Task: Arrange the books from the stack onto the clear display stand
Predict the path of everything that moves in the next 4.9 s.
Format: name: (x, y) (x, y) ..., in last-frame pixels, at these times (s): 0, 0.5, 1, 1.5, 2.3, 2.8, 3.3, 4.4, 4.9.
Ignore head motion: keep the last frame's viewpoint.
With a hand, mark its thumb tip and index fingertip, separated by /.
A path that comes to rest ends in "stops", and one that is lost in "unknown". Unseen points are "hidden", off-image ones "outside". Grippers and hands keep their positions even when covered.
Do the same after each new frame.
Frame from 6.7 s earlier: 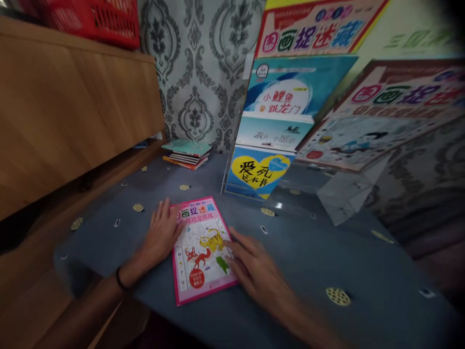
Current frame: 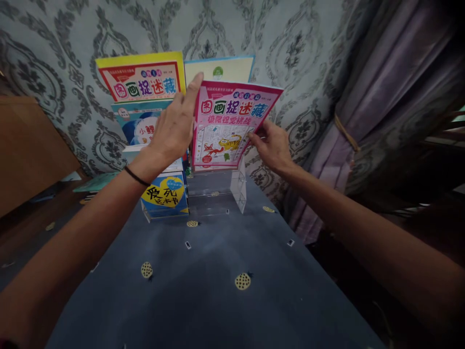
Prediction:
pink picture book with a tiger on the cover: (228, 129) (222, 135) (220, 140) (219, 137) (219, 137) (198, 148) stops
teal and white Journey to the West book: (98, 182) (98, 182) (98, 182) (98, 182) (98, 182) (98, 182) (98, 185) (98, 185) (78, 252)
left hand: (190, 118)/(205, 86) (184, 116)/(197, 107) (186, 119)/(189, 107) (185, 111)/(187, 107) (183, 116)/(189, 105) (126, 194)/(134, 186) (126, 195)/(119, 188) (116, 195)/(118, 192) (105, 272)/(104, 274)
right hand: (244, 134)/(246, 130) (247, 140)/(247, 137) (243, 129)/(241, 123) (240, 125)/(240, 126) (237, 127)/(240, 127) unknown

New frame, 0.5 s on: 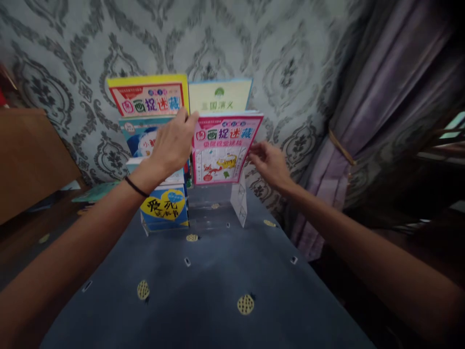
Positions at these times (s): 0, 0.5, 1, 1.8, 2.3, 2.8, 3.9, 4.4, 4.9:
pink picture book with a tiger on the cover: (223, 150) (221, 155) (220, 151) (220, 152) (200, 162) stops
teal and white Journey to the West book: (94, 193) (94, 193) (94, 193) (94, 193) (94, 193) (99, 195) (98, 195) (72, 268) (93, 308)
left hand: (188, 132)/(200, 125) (189, 135)/(192, 124) (189, 127)/(191, 124) (186, 133)/(192, 123) (126, 207)/(135, 197) (125, 205)/(118, 199) (115, 206)/(117, 202) (98, 291)/(97, 294) (92, 303)/(98, 295)
right hand: (247, 155)/(247, 152) (243, 145)/(241, 139) (240, 141)/(240, 141) (238, 143)/(240, 143) unknown

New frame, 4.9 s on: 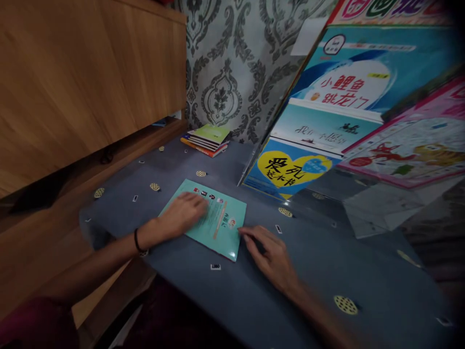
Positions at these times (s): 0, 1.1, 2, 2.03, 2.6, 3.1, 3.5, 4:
teal and white Journey to the West book: (206, 217) (192, 206) (200, 212) (199, 212) (207, 215) (212, 214) (214, 212) (217, 212)
left hand: (204, 213)/(205, 209) (179, 248)/(185, 242) (175, 239)/(188, 231) (175, 237)/(188, 230) (196, 195)/(197, 188) (201, 199)/(204, 193) (225, 250)/(237, 248) (222, 261)/(236, 227)
right hand: (244, 234)/(234, 232) (153, 240)/(147, 223) (176, 200)/(175, 189) (177, 199)/(176, 189) (207, 202)/(201, 187) (241, 213)/(234, 202) (247, 209)/(236, 199) (245, 211)/(235, 200)

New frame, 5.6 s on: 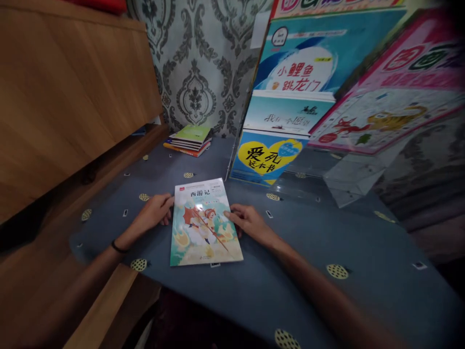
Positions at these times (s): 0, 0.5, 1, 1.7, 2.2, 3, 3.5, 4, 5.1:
left hand: (179, 197)/(172, 207) (177, 206)/(182, 200) (174, 202)/(180, 202) (175, 203)/(180, 200) (198, 206)/(202, 202) (228, 228)/(234, 218) (227, 261)/(242, 255) (189, 213)/(197, 207) (187, 212)/(189, 203)
right hand: (221, 214)/(229, 219) (181, 209)/(177, 205) (170, 206)/(171, 194) (206, 201)/(202, 191) (224, 185)/(214, 183) (223, 188)/(213, 186) (221, 190)/(212, 188) (179, 265)/(172, 252) (216, 260)/(214, 224)

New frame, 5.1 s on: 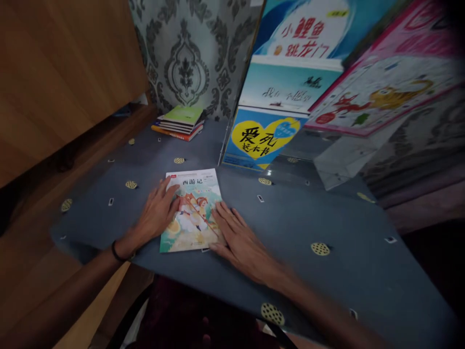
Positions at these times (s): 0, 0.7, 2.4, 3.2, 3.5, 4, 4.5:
teal and white Journey to the West book: (193, 209) (195, 212) (273, 203) hidden hidden hidden outside
left hand: (179, 199)/(181, 189) (167, 185)/(163, 178) (228, 174)/(217, 173) outside unknown
right hand: (209, 245)/(207, 210) (205, 212)/(207, 190) (358, 211)/(304, 194) unknown

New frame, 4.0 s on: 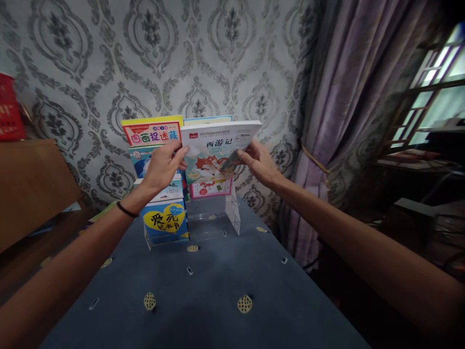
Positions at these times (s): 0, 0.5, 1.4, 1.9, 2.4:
teal and white Journey to the West book: (216, 153) (217, 158) (213, 161) (213, 170) (212, 170)
left hand: (188, 149)/(186, 156) (193, 153)/(193, 159) (189, 152)/(190, 131) (189, 157)/(192, 141) (184, 156)/(185, 135)
right hand: (236, 150)/(232, 144) (236, 153)/(233, 148) (227, 157)/(225, 151) (233, 171)/(231, 171) (229, 166)/(232, 162)

